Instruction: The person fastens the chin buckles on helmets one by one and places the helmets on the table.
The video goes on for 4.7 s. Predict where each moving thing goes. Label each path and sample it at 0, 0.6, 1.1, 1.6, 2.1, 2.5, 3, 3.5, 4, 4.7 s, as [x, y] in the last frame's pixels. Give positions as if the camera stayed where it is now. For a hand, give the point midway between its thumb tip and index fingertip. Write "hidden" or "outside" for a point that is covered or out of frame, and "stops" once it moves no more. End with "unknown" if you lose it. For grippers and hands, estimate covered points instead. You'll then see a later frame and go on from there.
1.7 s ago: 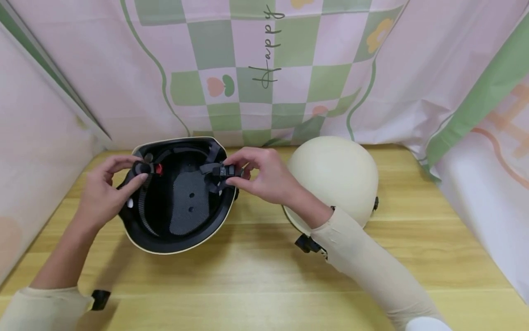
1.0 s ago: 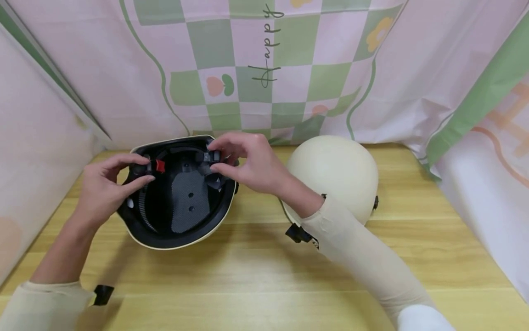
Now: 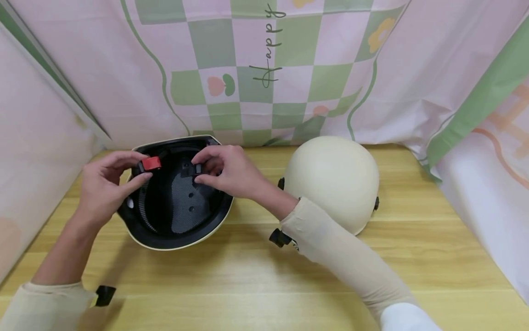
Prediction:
left hand: [160, 168] [165, 172] [165, 170] [166, 173] [167, 176] [168, 177] stops
right hand: [206, 174] [199, 171] [194, 171] [192, 173] [193, 175] [191, 176] stops

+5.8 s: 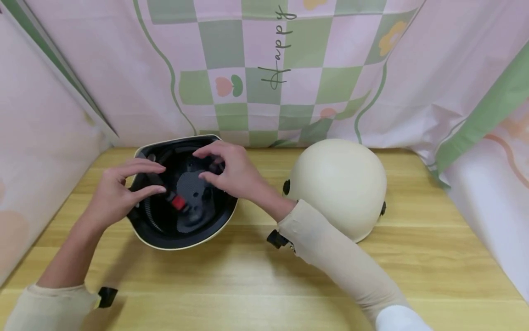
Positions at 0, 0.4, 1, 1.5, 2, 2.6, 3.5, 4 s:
cream helmet with black lining: [182, 193] [185, 190] [189, 194] [190, 194] [193, 194] [196, 189] [186, 195] [186, 203]
left hand: [175, 181] [164, 182] [154, 166] [162, 162] [165, 153] [153, 169] [152, 174] [158, 173]
right hand: [209, 166] [235, 155] [243, 160] [248, 167] [253, 173] [255, 186] [253, 201] [220, 163]

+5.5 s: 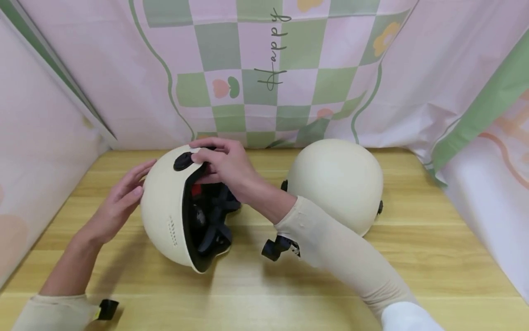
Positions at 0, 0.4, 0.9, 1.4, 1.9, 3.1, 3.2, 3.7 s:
cream helmet with black lining: [186, 205] [182, 189] [195, 189] [201, 197] stops
left hand: [162, 172] [149, 173] [161, 186] [169, 190] [173, 188] [263, 171] [274, 174] [306, 180]
right hand: [202, 152] [230, 147] [256, 169] [255, 176] [246, 175] [325, 153] [336, 154] [367, 166]

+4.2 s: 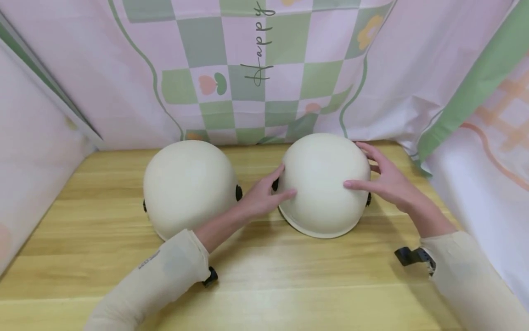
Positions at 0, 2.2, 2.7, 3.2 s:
cream helmet with black side knobs: [323, 185] [357, 167] [354, 165] hidden
left hand: [302, 175] [338, 156] [337, 157] unknown

